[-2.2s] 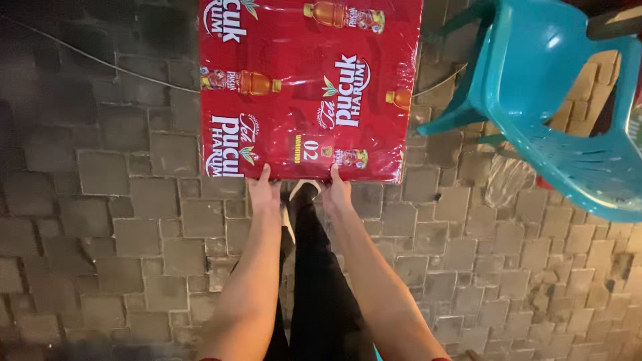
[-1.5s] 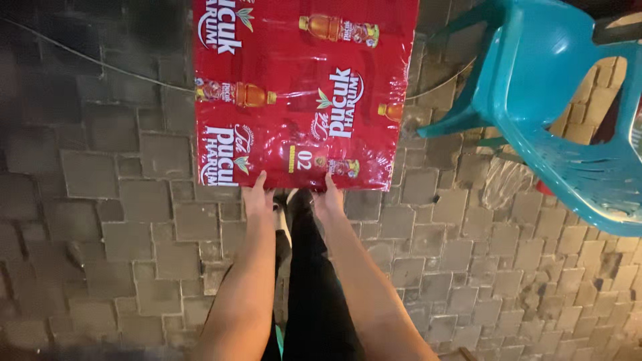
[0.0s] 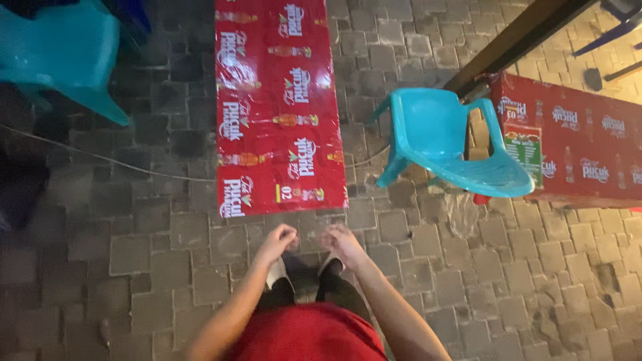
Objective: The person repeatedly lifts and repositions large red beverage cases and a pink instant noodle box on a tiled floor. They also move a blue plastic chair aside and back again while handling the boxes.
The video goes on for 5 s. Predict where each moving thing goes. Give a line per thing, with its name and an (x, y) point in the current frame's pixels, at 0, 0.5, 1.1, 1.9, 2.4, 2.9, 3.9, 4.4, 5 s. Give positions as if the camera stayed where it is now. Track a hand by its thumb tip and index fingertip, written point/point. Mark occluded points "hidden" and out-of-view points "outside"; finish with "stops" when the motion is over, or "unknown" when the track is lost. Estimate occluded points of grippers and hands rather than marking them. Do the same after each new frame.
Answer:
red Teh Pucuk Harum covered table numbered 02: (276, 90) (276, 90) (276, 90) (284, 151) (304, 155) (314, 167) (310, 167) (306, 140) (306, 140)
left hand: (296, 229)/(298, 228) (315, 213)/(316, 213) (283, 221)/(279, 221) (271, 205)/(261, 208) (290, 207)/(277, 206) (294, 224)/(281, 223) (297, 237)/(286, 237) (305, 238)/(296, 242) (319, 239)/(319, 238)
right hand: (329, 228)/(326, 225) (346, 215)/(343, 213) (321, 215)/(318, 215) (323, 202)/(315, 204) (341, 202)/(337, 202) (344, 219)/(342, 216) (345, 228)/(341, 228) (342, 232)/(337, 236) (358, 232)/(353, 231)

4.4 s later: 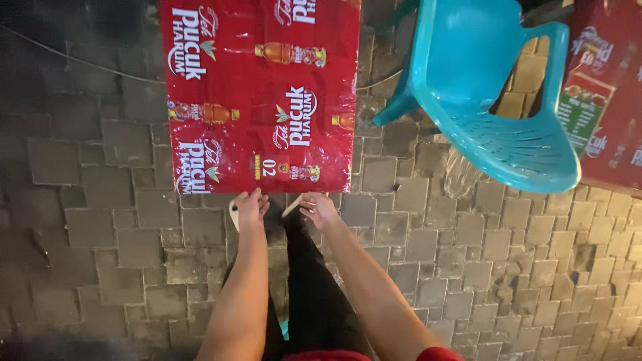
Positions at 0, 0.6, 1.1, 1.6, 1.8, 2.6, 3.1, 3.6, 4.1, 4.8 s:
turquoise plastic armchair: (476, 95) (476, 95) (476, 95) (476, 95) (476, 95) (476, 95) (484, 101) (469, 107) (458, 142) (440, 219)
left hand: (258, 187)/(248, 189) (269, 200)/(271, 196) (273, 226)/(277, 220) (261, 226)/(264, 220) (272, 216)/(277, 211) (439, 197)/(437, 191) (469, 173)/(458, 145) (446, 157)/(419, 137) (429, 187)/(401, 168) (403, 257)/(379, 234)
right hand: (308, 187)/(301, 188) (324, 197)/(319, 192) (318, 229)/(313, 224) (315, 230)/(312, 221) (331, 222)/(328, 213) (485, 220)/(481, 215) (501, 183)/(498, 185) (495, 179)/(490, 172) (469, 218)/(471, 209) (442, 299)/(443, 288)

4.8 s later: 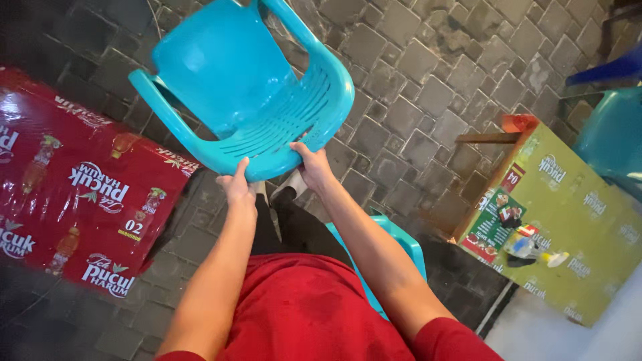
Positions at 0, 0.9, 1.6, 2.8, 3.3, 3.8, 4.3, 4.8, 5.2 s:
turquoise plastic armchair: (249, 95) (359, 110) (388, 117) (384, 95) stops
left hand: (246, 155)/(225, 161) (342, 144)/(314, 127) (378, 129)/(354, 110) (338, 169)/(328, 143) (255, 148)/(256, 158) (213, 109)/(215, 113) (174, 66)/(176, 67) (95, 32)/(98, 34) outside
right hand: (292, 143)/(297, 134) (378, 172)/(386, 166) (396, 162)/(404, 157) (335, 166)/(340, 160) (287, 151)/(287, 153) (275, 101)/(275, 98) (239, 19)/(239, 18) outside outside

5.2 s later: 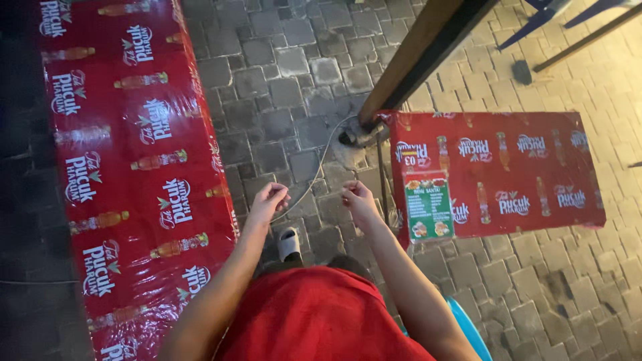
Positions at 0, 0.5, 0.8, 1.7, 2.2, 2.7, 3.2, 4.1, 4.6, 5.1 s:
left hand: (285, 189)/(286, 190) (275, 147)/(277, 147) (271, 110)/(271, 111) outside outside outside outside outside outside outside
right hand: (342, 186)/(344, 184) (340, 148)/(341, 146) (336, 113)/(336, 111) outside outside outside outside outside outside outside

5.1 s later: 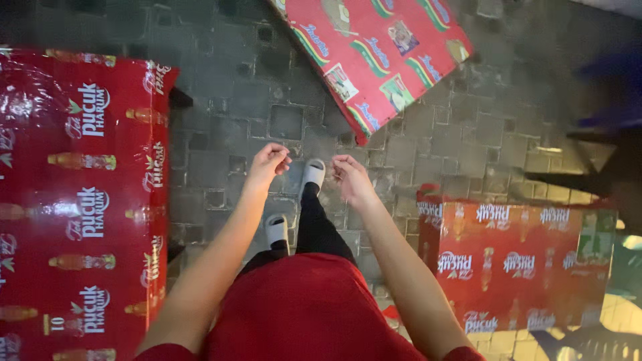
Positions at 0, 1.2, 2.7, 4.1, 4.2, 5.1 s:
pink Indomie covered table: (369, 50) (369, 50) (374, 76) (371, 69) stops
left hand: (283, 151)/(286, 152) (304, 58)/(298, 57) (307, 50)/(293, 49) (266, 96)/(267, 96) (258, 83)/(260, 84) (248, 25)/(249, 27)
right hand: (337, 162)/(336, 159) (325, 89)/(317, 96) (344, 98)/(333, 100) (294, 83)/(293, 85) (288, 72)/(288, 74) (268, 5)/(268, 4)

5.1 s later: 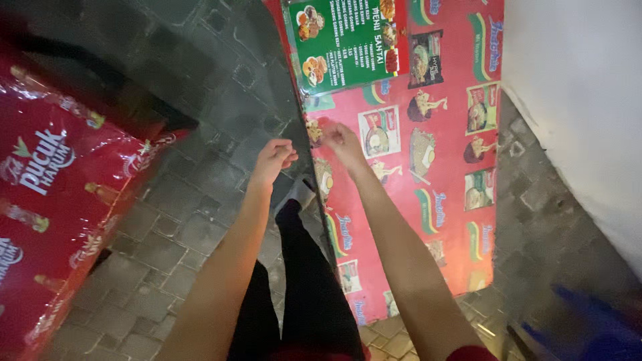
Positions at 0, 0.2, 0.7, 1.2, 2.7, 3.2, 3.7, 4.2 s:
pink Indomie covered table: (406, 140) (406, 140) (399, 123) (402, 122) (352, 180) (349, 187) (350, 204) (352, 213)
left hand: (289, 146)/(290, 142) (304, 131)/(303, 127) (306, 83)/(300, 67) (306, 90)/(304, 88) (251, 190)/(244, 184) (248, 189)/(242, 184) (254, 196)/(244, 185) (271, 231)/(265, 216)
right hand: (323, 138)/(325, 134) (324, 121)/(327, 112) (297, 85)/(304, 52) (299, 88)/(309, 39) (236, 195)/(233, 156) (270, 210)/(277, 192) (301, 245)/(302, 245) (302, 265)/(302, 262)

